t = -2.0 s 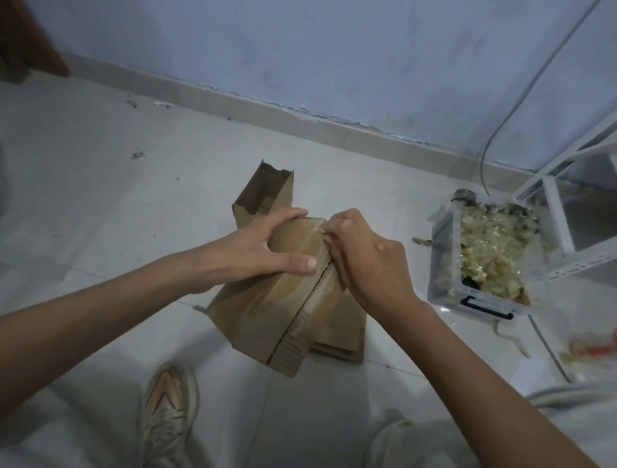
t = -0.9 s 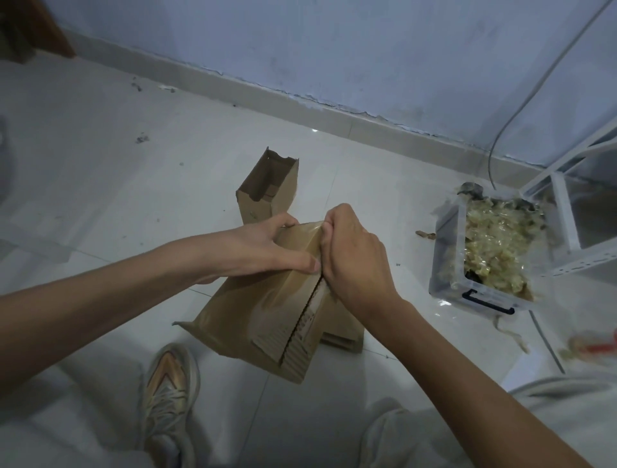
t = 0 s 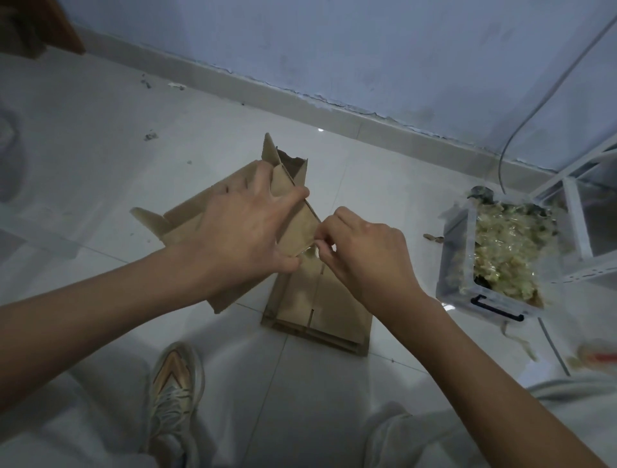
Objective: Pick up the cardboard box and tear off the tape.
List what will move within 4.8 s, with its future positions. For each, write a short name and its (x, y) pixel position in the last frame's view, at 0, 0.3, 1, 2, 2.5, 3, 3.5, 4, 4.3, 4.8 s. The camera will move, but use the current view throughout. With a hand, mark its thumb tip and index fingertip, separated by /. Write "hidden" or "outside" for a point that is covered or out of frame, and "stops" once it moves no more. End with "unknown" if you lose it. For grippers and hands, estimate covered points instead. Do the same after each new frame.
brown cardboard box with open flaps: (236, 227) (240, 227) (251, 247) (251, 259) (249, 252) (247, 260) (252, 277) (259, 269) (268, 262) (273, 260)
strip of clear yellowish tape: (310, 250) (313, 255) hidden hidden (310, 276) (314, 283) (319, 291) (325, 281) (331, 268) (338, 271)
left hand: (303, 257)/(300, 188) (300, 262)/(303, 192) (310, 276)/(313, 213) (312, 291)/(313, 224) (308, 280)/(310, 211) (300, 288)/(303, 223) (309, 301)/(313, 231) (305, 301)/(311, 227) (299, 297)/(299, 218) (296, 297)/(302, 218)
right hand: (318, 237)/(326, 240) (319, 239)/(326, 243) (325, 260)/(337, 255) (326, 259)/(337, 256) (310, 246)/(327, 249) (336, 260)/(329, 257) (334, 252)/(337, 271) (313, 258)/(337, 273) (339, 238)/(350, 263) (352, 228)/(347, 241)

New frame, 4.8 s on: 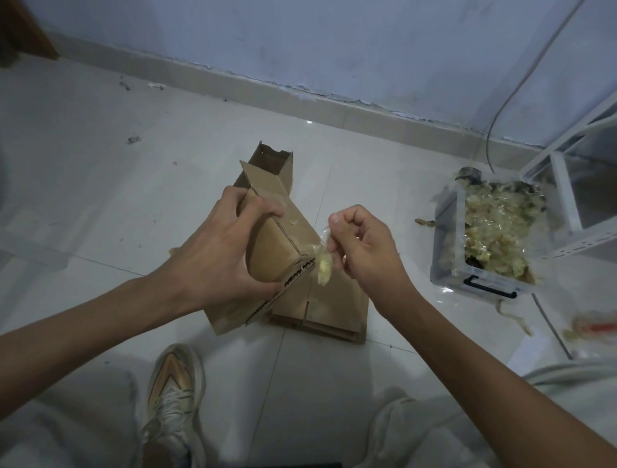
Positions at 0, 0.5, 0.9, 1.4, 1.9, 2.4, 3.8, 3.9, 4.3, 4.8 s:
brown cardboard box with open flaps: (256, 255) (256, 256) (246, 269) (253, 275) (259, 238) (253, 227) (255, 226) (256, 232) (270, 245) (276, 270)
strip of clear yellowish tape: (323, 261) (321, 250) (307, 233) (320, 218) (315, 224) (316, 235) (319, 218) (317, 223) (318, 216) (313, 204)
left hand: (283, 289)/(282, 210) (282, 272)/(277, 199) (286, 250)/(265, 193) (277, 253)/(274, 200) (281, 269)/(281, 189) (271, 278)/(283, 202) (276, 263)/(274, 184) (276, 266)/(278, 189) (291, 256)/(275, 189) (314, 273)/(300, 204)
right hand: (334, 217)/(331, 231) (325, 228)/(328, 231) (301, 250)/(301, 220) (328, 220)/(321, 220) (325, 218)/(317, 212) (308, 244)/(316, 242) (319, 214)/(326, 213) (310, 221)/(316, 213) (313, 214)/(327, 227) (317, 195)/(321, 217)

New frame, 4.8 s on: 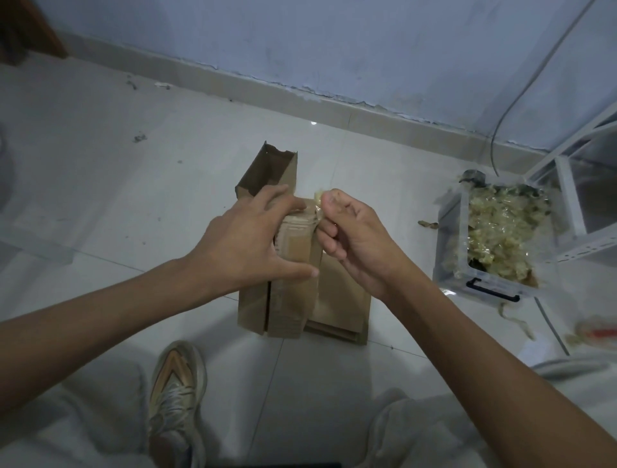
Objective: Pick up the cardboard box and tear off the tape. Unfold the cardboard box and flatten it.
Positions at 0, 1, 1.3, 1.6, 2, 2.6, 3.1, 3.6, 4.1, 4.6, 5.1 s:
brown cardboard box with open flaps: (280, 268) (274, 255) (281, 252) (318, 247) (419, 243) (414, 259) (349, 231) (300, 229) (299, 259) (310, 242) (321, 225)
strip of clear yellowish tape: (318, 203) (332, 206) (354, 211) (398, 220) (526, 225) hidden hidden hidden hidden hidden hidden
left hand: (318, 271)/(304, 203) (303, 230)/(294, 194) (316, 222)/(306, 190) (363, 220)/(349, 190) (474, 229)/(459, 204) (454, 245)/(443, 225) (362, 198)/(348, 173) (260, 154)/(274, 184) (314, 195)/(299, 222) (286, 220)/(277, 200) (263, 205)/(281, 196)
right hand: (322, 194)/(326, 216) (333, 201)/(348, 215) (354, 193)/(339, 204) (398, 202)/(383, 213) (530, 237)/(520, 234) (506, 249)/(496, 245) (356, 215)/(371, 200) (346, 219)/(342, 201) (344, 223)/(357, 228) (365, 223)/(368, 203) (388, 210)/(383, 203)

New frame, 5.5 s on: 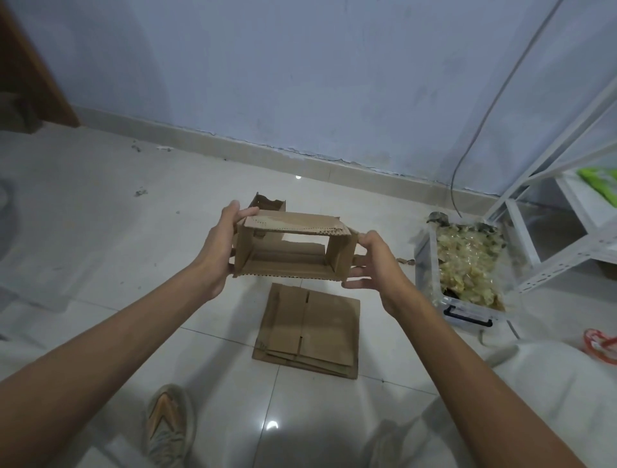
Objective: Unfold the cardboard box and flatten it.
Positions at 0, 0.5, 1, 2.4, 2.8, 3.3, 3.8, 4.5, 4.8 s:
brown cardboard box with open flaps: (294, 248) (292, 257) (300, 263) (304, 284) (313, 281) (314, 294) (321, 315) (311, 319) (311, 320)
left hand: (235, 203)/(263, 208) (257, 210)/(264, 223) (275, 287)/(278, 229) (271, 268)/(252, 264) (293, 266)/(282, 269) (280, 277)/(276, 283) (294, 308)/(279, 312) (285, 319)/(260, 311) (288, 321)/(260, 310)
right hand: (360, 238)/(340, 244) (336, 249)/(331, 267) (329, 258)/(328, 236) (342, 265)/(340, 265) (357, 264)/(335, 267) (345, 294)/(351, 294) (344, 324)/(363, 329) (331, 327)/(367, 330) (331, 327)/(365, 331)

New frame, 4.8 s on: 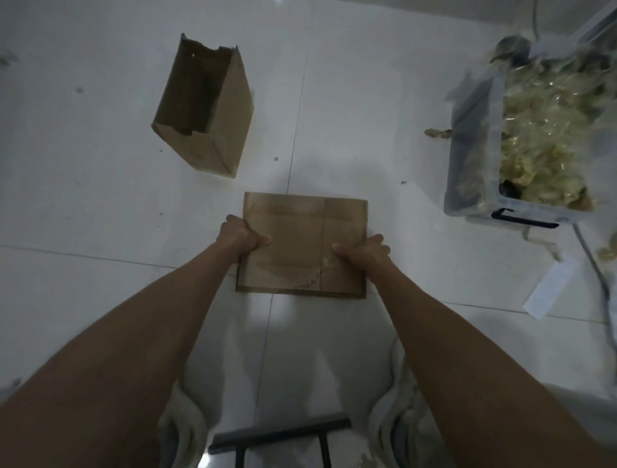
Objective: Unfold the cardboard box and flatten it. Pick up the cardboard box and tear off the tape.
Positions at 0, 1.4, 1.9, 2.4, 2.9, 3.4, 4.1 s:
brown cardboard box with open flaps: (304, 244) (278, 244) outside stops
narrow brown cardboard box with torn rim: (204, 106) (189, 109) (175, 79) outside hidden hidden hidden
left hand: (275, 241)/(239, 227) (194, 139)/(202, 147) (79, 111)/(95, 114) unknown
right hand: (332, 245)/(376, 241) (285, 212)/(288, 195) (259, 132)/(310, 113) (285, 368)/(377, 65) unknown

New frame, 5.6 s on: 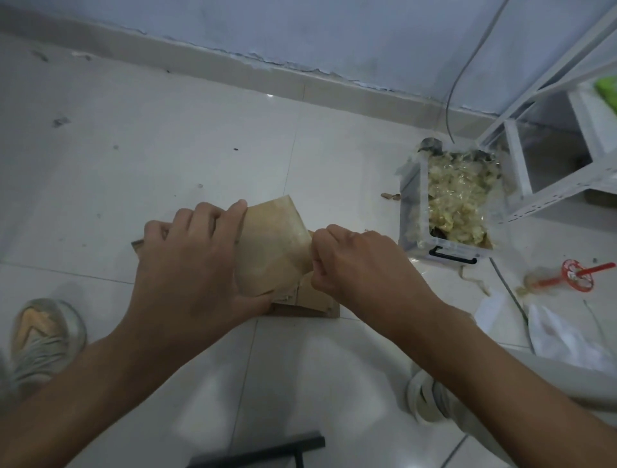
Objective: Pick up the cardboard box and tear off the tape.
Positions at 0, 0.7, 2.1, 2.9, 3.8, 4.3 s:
narrow brown cardboard box with torn rim: (246, 251) (249, 247) (234, 250) (267, 269) (268, 277) (252, 288)
left hand: (276, 293)/(234, 214) (282, 289)/(237, 206) (256, 297)/(232, 206) (268, 322)/(256, 224) (293, 335)/(265, 228) (299, 339)/(272, 243)
right hand: (321, 265)/(330, 264) (317, 239)/(334, 248) (328, 247)/(344, 266) (337, 243)/(347, 266) (327, 240)/(342, 256) (315, 249)/(331, 276)

